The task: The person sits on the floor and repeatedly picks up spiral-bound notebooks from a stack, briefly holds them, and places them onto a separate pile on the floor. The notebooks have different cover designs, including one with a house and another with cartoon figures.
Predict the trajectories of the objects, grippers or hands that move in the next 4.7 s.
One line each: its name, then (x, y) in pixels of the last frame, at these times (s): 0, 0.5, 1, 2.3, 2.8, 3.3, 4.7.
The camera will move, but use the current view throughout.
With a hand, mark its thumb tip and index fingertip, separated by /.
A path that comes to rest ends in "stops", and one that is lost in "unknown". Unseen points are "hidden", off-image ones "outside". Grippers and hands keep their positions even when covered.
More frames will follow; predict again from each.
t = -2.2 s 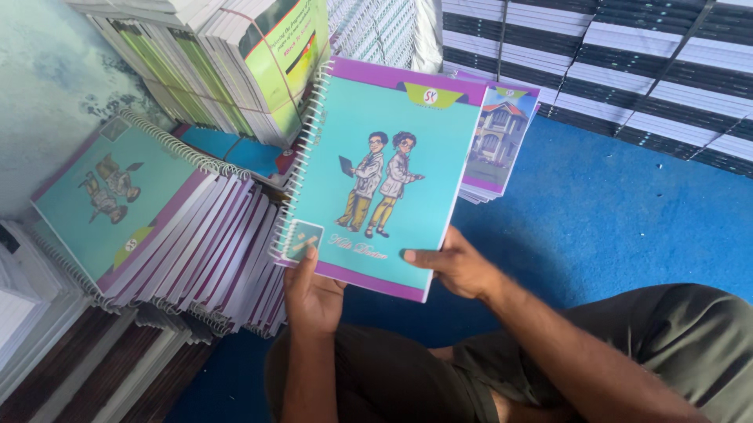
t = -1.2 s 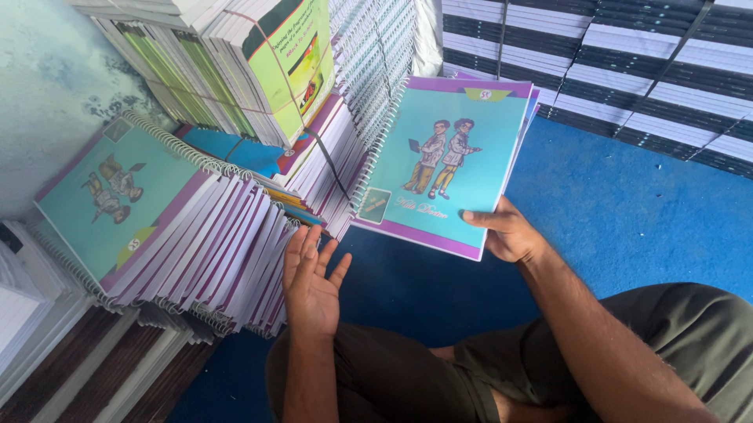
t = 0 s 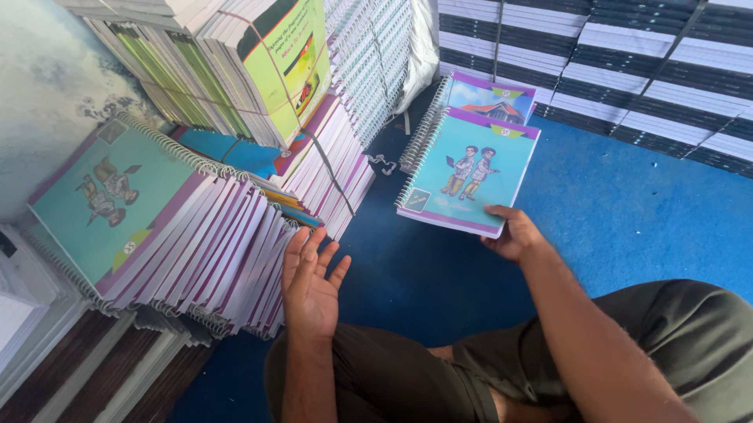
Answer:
teal spiral notebook with cartoon figures: (471, 169) (470, 171) (476, 150) (477, 135) stops
teal spiral notebook with cartoon figures: (113, 200) (113, 200) (113, 200) (113, 200) (113, 200) (113, 200) (125, 227)
left hand: (310, 253)/(306, 229) (311, 254)/(308, 229) (314, 255)/(310, 228) (324, 259)/(325, 232) (327, 259)/(329, 233) (314, 248)/(303, 234) (163, 288)/(142, 254)
right hand: (487, 207)/(486, 208) (476, 226)/(471, 222) (485, 207)/(482, 202) (466, 195)/(459, 195) (466, 188)/(459, 180) (464, 209)/(463, 200) (462, 215)/(462, 205)

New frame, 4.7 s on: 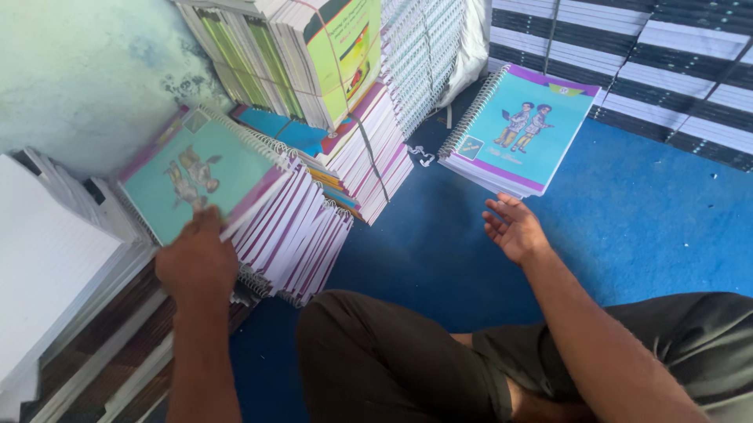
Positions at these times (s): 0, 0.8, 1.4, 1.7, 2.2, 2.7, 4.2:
teal spiral notebook with cartoon figures: (198, 179) (251, 203) (274, 193) (294, 189) (329, 197) (378, 194) (468, 182)
left hand: (222, 238)/(208, 206) (314, 241)/(275, 199) (277, 233)/(238, 217) (209, 252)/(193, 253) (260, 252)/(271, 237) (330, 242)/(332, 218) (368, 242)/(357, 220)
right hand: (500, 205)/(500, 197) (277, 296)/(286, 243) (300, 259)/(298, 249) (342, 240)/(335, 233) (407, 224)/(386, 201) (460, 192)/(435, 172) (494, 216)/(484, 187)

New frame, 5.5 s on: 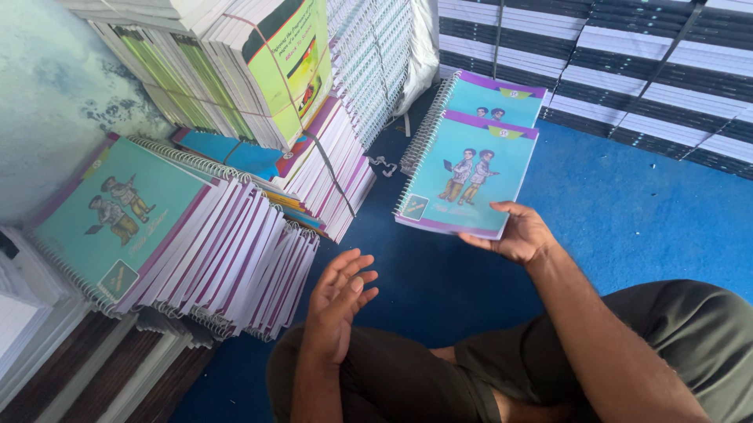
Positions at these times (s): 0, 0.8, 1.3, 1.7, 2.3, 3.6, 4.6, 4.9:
teal spiral notebook with cartoon figures: (469, 174) (492, 147) (488, 135) (489, 128) (482, 130) stops
left hand: (359, 278)/(357, 251) (363, 280)/(363, 253) (365, 282)/(365, 256) (367, 283)/(368, 258) (369, 284)/(369, 258) (373, 289)/(374, 263) (202, 249)/(119, 217) (211, 250)/(133, 213)
right hand: (493, 204)/(476, 199) (493, 208)/(511, 191) (485, 200)/(513, 193) (488, 193)/(515, 191) (487, 198)/(499, 212) (492, 190)/(507, 191) (461, 230)/(464, 225) (460, 233)/(461, 228)

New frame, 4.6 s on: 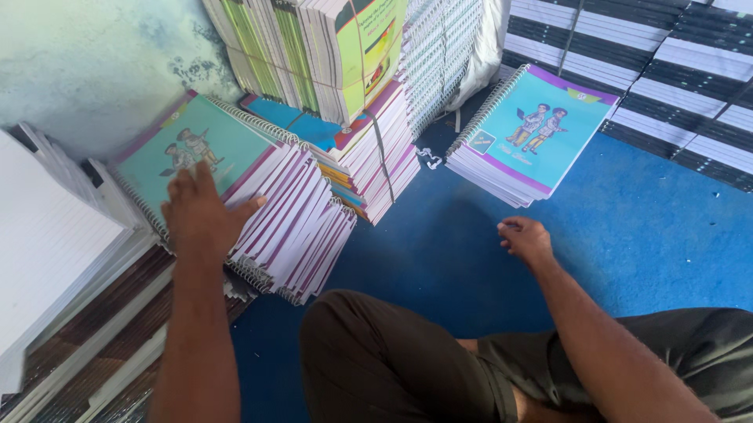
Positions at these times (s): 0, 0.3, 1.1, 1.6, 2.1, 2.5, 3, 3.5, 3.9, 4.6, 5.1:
teal spiral notebook with cartoon figures: (195, 162) (192, 157) (213, 177) (234, 186) (269, 197) (298, 201) (352, 213) (416, 192) (446, 182) (498, 155) (519, 165)
left hand: (263, 200)/(199, 159) (271, 203)/(210, 158) (262, 215)/(248, 194) (277, 235)/(263, 209) (296, 263)/(287, 233) (286, 269)/(265, 251) (239, 283)/(266, 263) (297, 245)/(334, 230) (318, 245)/(350, 237) (333, 243)/(356, 236) (338, 241)/(359, 236)
right hand: (500, 226)/(502, 223) (498, 229)/(500, 225) (487, 229)/(487, 224) (394, 214)/(380, 220) (324, 175)/(302, 195) (351, 216)/(331, 183) (410, 243)/(390, 189) (472, 243)/(455, 182) (497, 233)/(483, 184) (535, 206)/(530, 164) (544, 196)/(544, 175)

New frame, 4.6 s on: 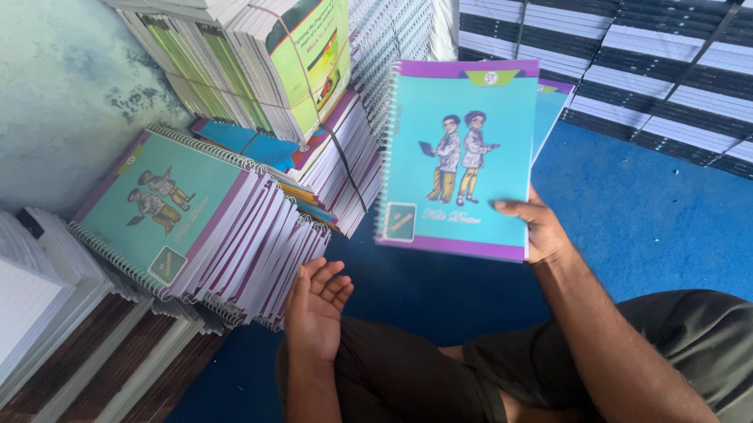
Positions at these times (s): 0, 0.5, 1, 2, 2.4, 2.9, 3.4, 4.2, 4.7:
teal spiral notebook with cartoon figures: (459, 159) (483, 162) (479, 172) (507, 141) (507, 135) (508, 128) (510, 122) (504, 127) (504, 127)
left hand: (299, 271)/(323, 260) (303, 269)/(325, 260) (301, 270)/(323, 260) (312, 272)/(325, 261) (316, 273)/(326, 261) (318, 272)/(327, 261) (320, 273)/(329, 263) (264, 280)/(275, 267) (219, 265)/(151, 248)
right hand: (499, 208)/(491, 165) (510, 193)/(509, 171) (484, 214)/(473, 213) (497, 210)/(538, 184) (494, 204)/(535, 178) (495, 196)/(545, 170) (501, 190)/(547, 167) (499, 203)/(515, 202) (485, 219)/(493, 211)

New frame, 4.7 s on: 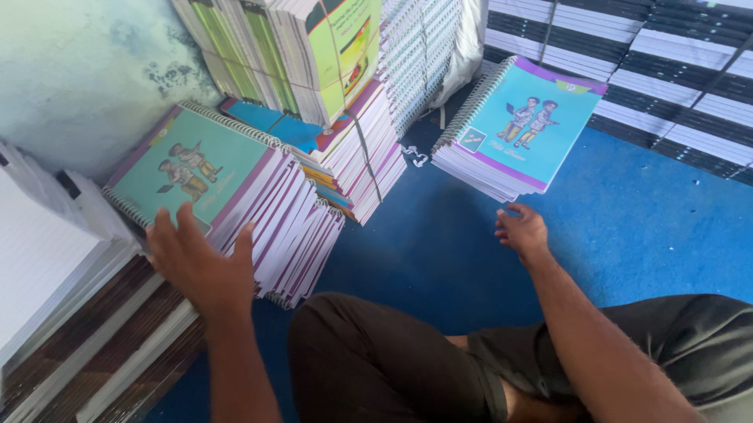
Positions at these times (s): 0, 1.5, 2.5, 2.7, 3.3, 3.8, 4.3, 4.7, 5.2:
teal spiral notebook with cartoon figures: (188, 175) (287, 224) (355, 205) (385, 167) (472, 119) (503, 131) (514, 162) (509, 169) (520, 154)
left hand: (244, 232)/(185, 209) (341, 305)/(331, 293) (258, 319)/(291, 269) (257, 314)/(291, 269) (264, 305)/(294, 270) (266, 305)/(296, 271) (269, 302)/(299, 271) stops
right hand: (499, 213)/(506, 207) (340, 253)/(331, 252) (436, 264)/(420, 243) (452, 241)/(436, 224) (491, 199)/(479, 186) (505, 196)/(501, 180) (497, 207)/(505, 189) (476, 221)/(471, 218) (475, 197)/(469, 194)

